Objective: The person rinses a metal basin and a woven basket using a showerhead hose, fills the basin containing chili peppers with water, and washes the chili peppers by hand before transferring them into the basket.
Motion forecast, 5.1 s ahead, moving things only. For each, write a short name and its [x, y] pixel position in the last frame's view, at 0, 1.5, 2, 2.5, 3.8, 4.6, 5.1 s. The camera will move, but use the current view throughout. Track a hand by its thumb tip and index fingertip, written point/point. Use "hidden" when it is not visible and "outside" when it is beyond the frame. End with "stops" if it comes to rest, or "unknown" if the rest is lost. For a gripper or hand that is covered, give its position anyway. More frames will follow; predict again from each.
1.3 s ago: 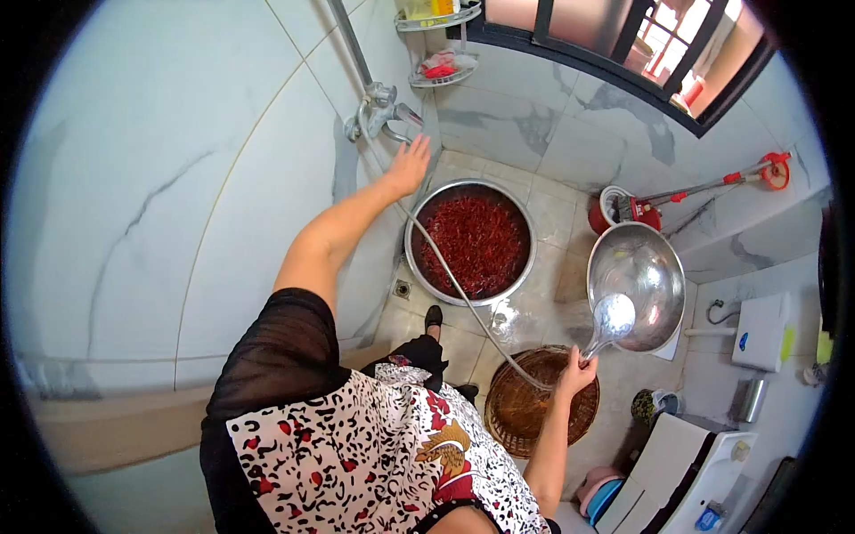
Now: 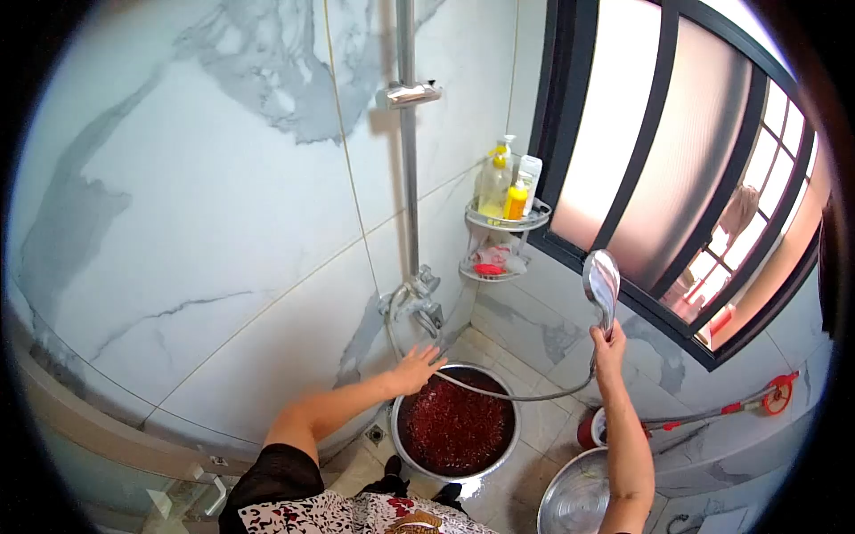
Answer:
chrome handheld showerhead: [603, 287] [533, 29] hidden hidden hidden hidden hidden
left hand: [424, 379]/[444, 358] [336, 401]/[339, 378] unknown
right hand: [597, 326]/[601, 327] [460, 49]/[469, 41] unknown

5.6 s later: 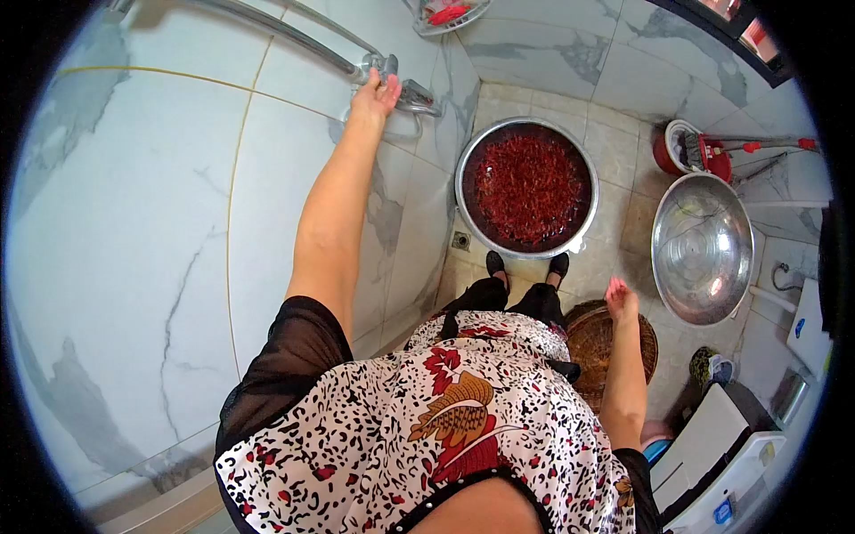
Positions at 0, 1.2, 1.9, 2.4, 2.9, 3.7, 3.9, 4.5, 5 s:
chrome faucet knob: [378, 71] [394, 64] [394, 63] [393, 66] [384, 74] [381, 73] [385, 72] stops
left hand: [371, 73]/[375, 72] [386, 60]/[398, 62] [388, 60]/[400, 61] [378, 64]/[398, 65] [374, 75]/[396, 76] [375, 73]/[387, 72] [368, 73]/[392, 74] [371, 69]/[395, 64] [372, 66]/[393, 66]
right hand: [621, 284]/[618, 276] [626, 297]/[620, 290] [630, 296]/[624, 289] [625, 302]/[620, 294] [612, 293]/[611, 293] [608, 273]/[606, 275] [602, 276]/[599, 273] [573, 222]/[566, 216] [549, 222]/[541, 216]

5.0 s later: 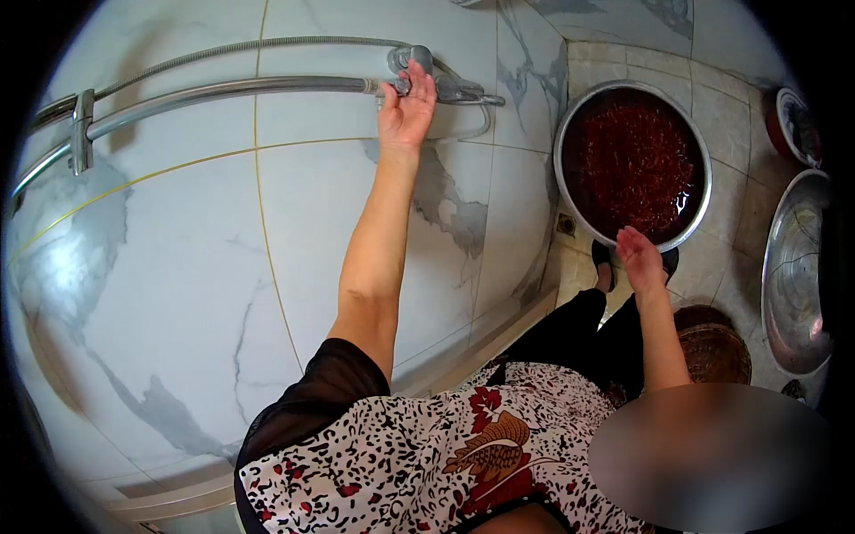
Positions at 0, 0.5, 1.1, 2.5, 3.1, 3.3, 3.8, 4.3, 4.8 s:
left hand: [379, 81]/[401, 75] [385, 75]/[405, 80] [390, 75]/[409, 77] [381, 86]/[407, 78] [378, 86]/[406, 77] [380, 88]/[402, 82] [378, 85]/[409, 93] [380, 76]/[400, 96] [382, 83]/[410, 99]
right hand: [635, 236]/[627, 226] [631, 239]/[623, 231] [637, 249]/[630, 239] [631, 252]/[625, 246] [638, 251]/[632, 245] [641, 246]/[633, 238] [642, 250]/[634, 244] [637, 248]/[630, 242] [618, 235]/[610, 230]

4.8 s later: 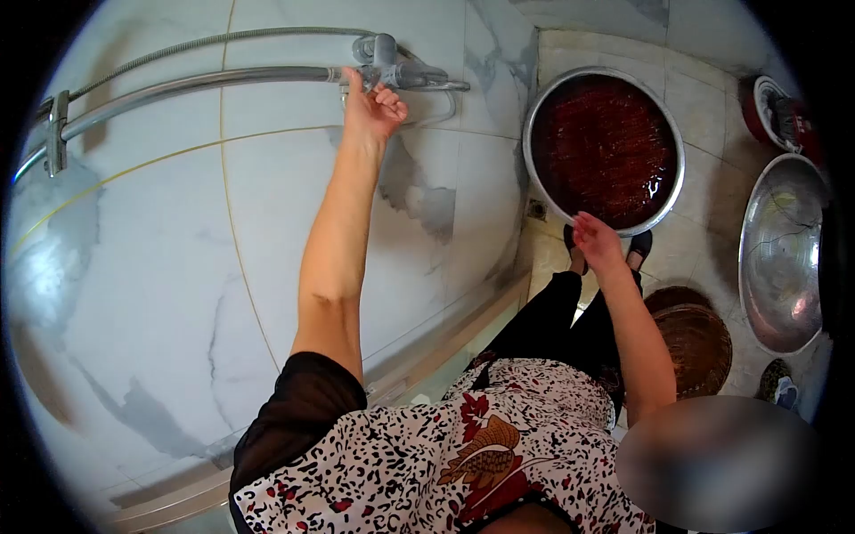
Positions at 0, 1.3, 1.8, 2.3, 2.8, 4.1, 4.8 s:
left hand: [350, 71]/[377, 87] [443, 185]/[441, 191] [473, 221]/[470, 228] [501, 246]/[501, 251] [537, 249]/[534, 254] [566, 231]/[563, 234] [561, 232]/[557, 236]
right hand: [590, 217]/[582, 213] [512, 146]/[503, 147] [594, 276]/[587, 271] [640, 318]/[636, 315] [649, 313]/[661, 331] [651, 249]/[648, 258] [595, 156]/[593, 150]

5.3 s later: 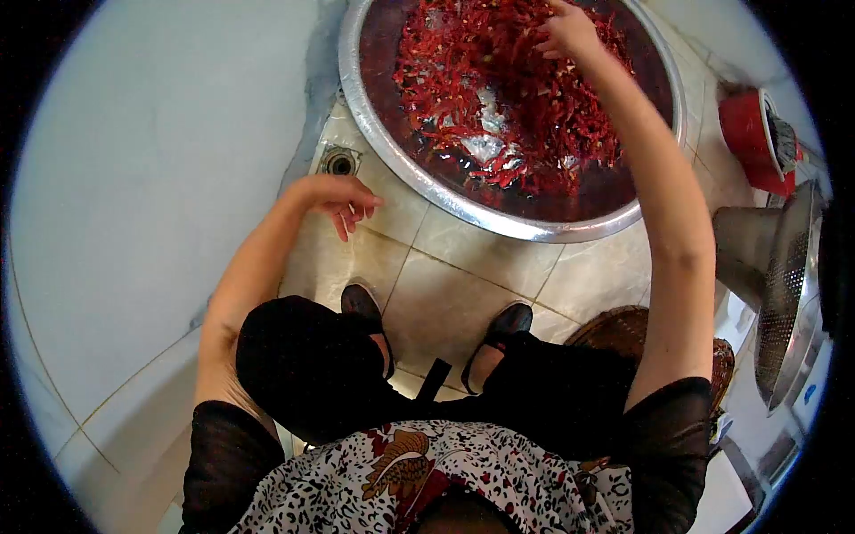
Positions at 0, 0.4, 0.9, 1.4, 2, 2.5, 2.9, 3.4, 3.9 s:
pile of red chili peppers: [510, 83] [516, 81] [512, 84] [509, 85] [514, 82] [528, 72] [516, 90] [508, 87] [484, 105]
left hand: [380, 201]/[367, 215] [378, 185]/[367, 200] [376, 178]/[366, 194] [379, 180]/[372, 194] [379, 172]/[375, 188] [356, 170]/[363, 183] [353, 155]/[364, 155] [357, 153]/[341, 171] [360, 152]/[367, 156]
right hand: [540, 28]/[535, 13] [444, 131]/[426, 122] [457, 132]/[438, 132] [494, 141]/[490, 147] [450, 102]/[439, 110] [460, 145]/[454, 151] [348, 155]/[348, 163] [499, 149]/[493, 153] [347, 150]/[338, 162]

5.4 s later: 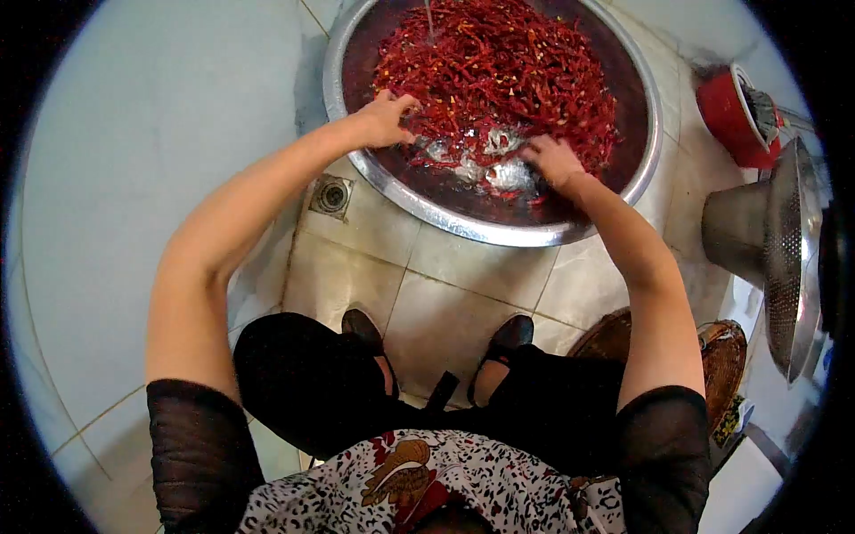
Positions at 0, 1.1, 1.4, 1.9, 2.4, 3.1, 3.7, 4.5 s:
pile of red chili peppers: [494, 87] [498, 91] [497, 85] [495, 79] [490, 83] [488, 89] [490, 97] [490, 110]
left hand: [411, 129]/[411, 96] [472, 155]/[465, 118] [437, 122]/[437, 94] [432, 106]/[428, 78] [448, 121]/[442, 97] [467, 142]/[455, 112] [506, 137]/[471, 111] [437, 126]/[433, 111]
right hand: [536, 170]/[524, 152] [515, 179]/[550, 154] [534, 159]/[537, 132] [550, 130]/[558, 105] [550, 147]/[547, 114] [501, 171]/[506, 136] [517, 114]/[509, 139] [555, 151]/[567, 149]

